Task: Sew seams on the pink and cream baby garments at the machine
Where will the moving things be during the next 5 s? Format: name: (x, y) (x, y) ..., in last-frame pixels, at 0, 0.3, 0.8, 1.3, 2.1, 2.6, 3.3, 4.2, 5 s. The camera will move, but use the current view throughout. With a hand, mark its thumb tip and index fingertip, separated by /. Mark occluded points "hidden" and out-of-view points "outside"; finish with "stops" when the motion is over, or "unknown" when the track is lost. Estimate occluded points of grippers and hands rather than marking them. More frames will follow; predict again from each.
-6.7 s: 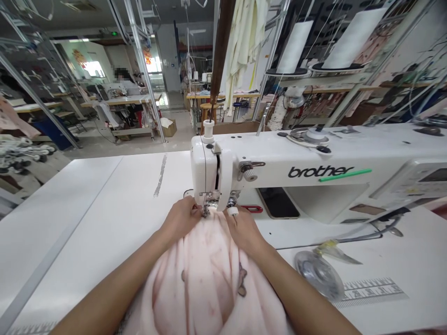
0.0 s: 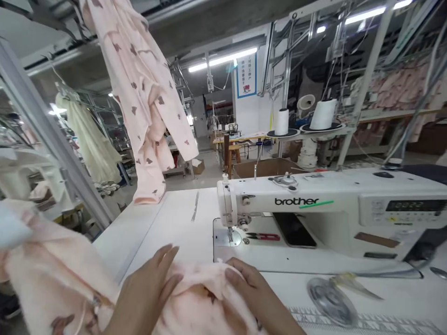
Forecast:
pink bear-print baby garment: (199, 302) (221, 307) (224, 313) (225, 313) (225, 290) (228, 288) (232, 288) (232, 291) (229, 294)
left hand: (171, 266)/(179, 247) (235, 269)/(232, 275) (231, 279)/(235, 283) (223, 277)/(233, 283) (232, 241)/(227, 246) (226, 234)/(228, 238) (225, 234)/(228, 236) (225, 233)/(227, 234) (226, 230)/(228, 229)
right hand: (225, 265)/(228, 283) (240, 267)/(242, 287) (234, 277)/(229, 277) (228, 272)/(230, 282) (235, 242)/(236, 251) unknown

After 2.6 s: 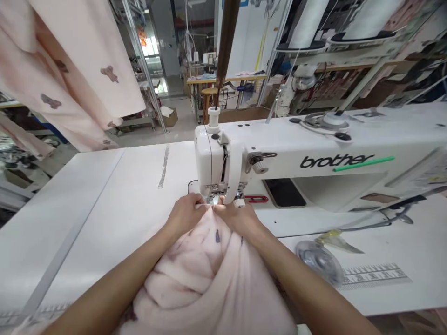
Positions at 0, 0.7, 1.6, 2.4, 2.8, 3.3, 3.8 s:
pink bear-print baby garment: (206, 274) (211, 273) (210, 272) (206, 273) (205, 265) stops
left hand: (203, 207)/(206, 210) (202, 205)/(205, 206) (201, 202)/(204, 203) (203, 199)/(205, 197) stops

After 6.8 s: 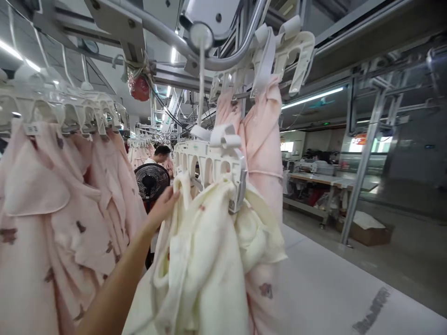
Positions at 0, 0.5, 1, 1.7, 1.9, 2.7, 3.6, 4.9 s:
cream baby garment: (203, 261) (205, 257) (294, 317) outside hidden hidden hidden outside
left hand: (179, 187)/(177, 186) (189, 189)/(186, 183) outside/(405, 117) outside outside unknown

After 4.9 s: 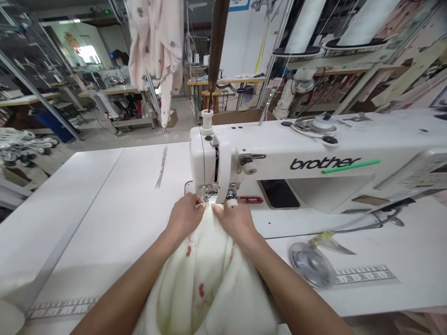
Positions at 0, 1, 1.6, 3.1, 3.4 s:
cream baby garment: (208, 279) (205, 280) (206, 274) (207, 259) (206, 255)
right hand: (218, 205)/(218, 208) (217, 201)/(216, 203) (218, 200)/(217, 204) (225, 198)/(221, 199) (224, 198)/(218, 201)

